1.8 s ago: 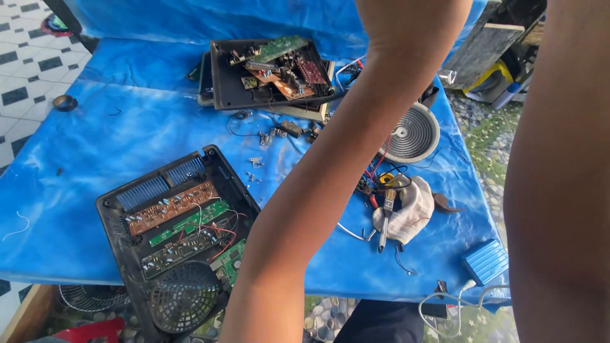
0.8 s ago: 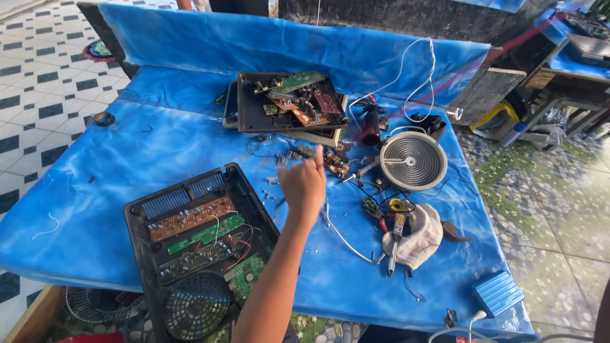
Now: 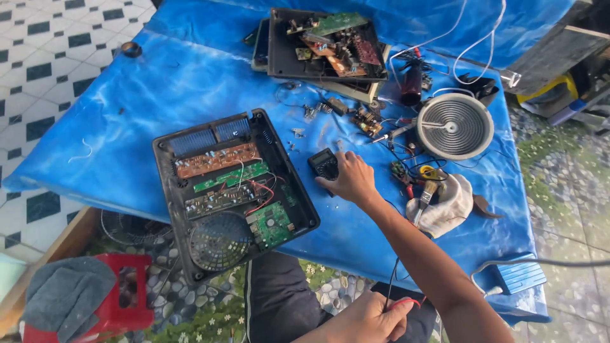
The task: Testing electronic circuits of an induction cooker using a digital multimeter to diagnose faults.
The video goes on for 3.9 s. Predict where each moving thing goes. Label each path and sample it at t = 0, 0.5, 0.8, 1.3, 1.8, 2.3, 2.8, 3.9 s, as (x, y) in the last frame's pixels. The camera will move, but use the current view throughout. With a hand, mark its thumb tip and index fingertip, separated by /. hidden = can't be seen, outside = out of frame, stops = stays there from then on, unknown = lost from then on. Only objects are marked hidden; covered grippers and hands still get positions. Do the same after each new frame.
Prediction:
black digital multimeter: (326, 169) (327, 173) (326, 171) (334, 173) (346, 169) stops
red test probe with lead: (404, 303) (391, 299) (379, 289) (371, 284) (346, 271) (355, 254) (316, 250) (191, 198)
black test probe with lead: (386, 305) (377, 301) (365, 295) (358, 289) (336, 271) (344, 253) (313, 250) (152, 191)
left hand: (415, 301)/(389, 338) (402, 295)/(377, 330) (390, 285)/(370, 322) (382, 281)/(364, 318) (351, 266)/(345, 276) (357, 251)/(346, 272) (325, 246)/(316, 255) (175, 179)/(173, 175)
right hand: (316, 179)/(339, 152) (328, 170)/(339, 173) (330, 165)/(337, 170) (329, 184)/(350, 162) (370, 268)/(376, 275) (345, 300)/(343, 288) (322, 277)/(324, 277) (197, 191)/(207, 202)

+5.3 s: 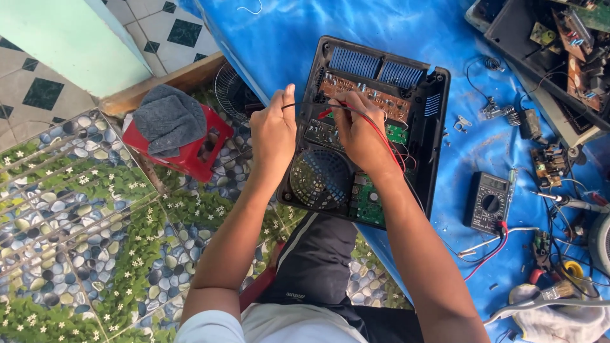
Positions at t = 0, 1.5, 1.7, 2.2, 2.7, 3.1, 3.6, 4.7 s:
open black induction cooker casing with circuit boards: (366, 133) (366, 133) (366, 133) (366, 133) (366, 133) (372, 132) (415, 130) (422, 130)
red test probe with lead: (327, 112) (326, 115) (326, 117) (326, 116) (324, 116) (325, 118) (375, 110) (378, 106)
black test probe with lead: (284, 108) (299, 125) (298, 123) (300, 125) (297, 126) (288, 112) (350, 95) (355, 100)
left hand: (290, 89)/(292, 107) (310, 109)/(299, 129) (303, 109)/(299, 115) (309, 110)/(302, 123) (306, 108)/(301, 127) (293, 95)/(302, 118) (358, 83)/(355, 95) (369, 88)/(359, 103)
right hand: (335, 100)/(333, 100) (320, 109)/(323, 112) (319, 110)/(323, 115) (319, 108)/(326, 118) (317, 109)/(325, 117) (322, 105)/(331, 115) (385, 93)/(384, 101) (383, 94)/(385, 103)

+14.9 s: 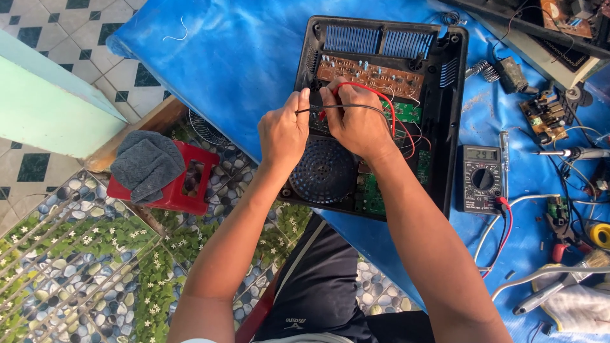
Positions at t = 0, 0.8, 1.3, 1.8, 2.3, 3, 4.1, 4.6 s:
black test probe with lead: (298, 111) (298, 112) (299, 111) (299, 111) (299, 111) (301, 115) (310, 117) (310, 117)
left hand: (307, 93)/(302, 118) (306, 92)/(304, 120) (307, 92)/(305, 120) (307, 93)/(305, 119) (307, 93)/(305, 121) (311, 97)/(307, 115) (320, 97)/(312, 118) (320, 97)/(312, 118)

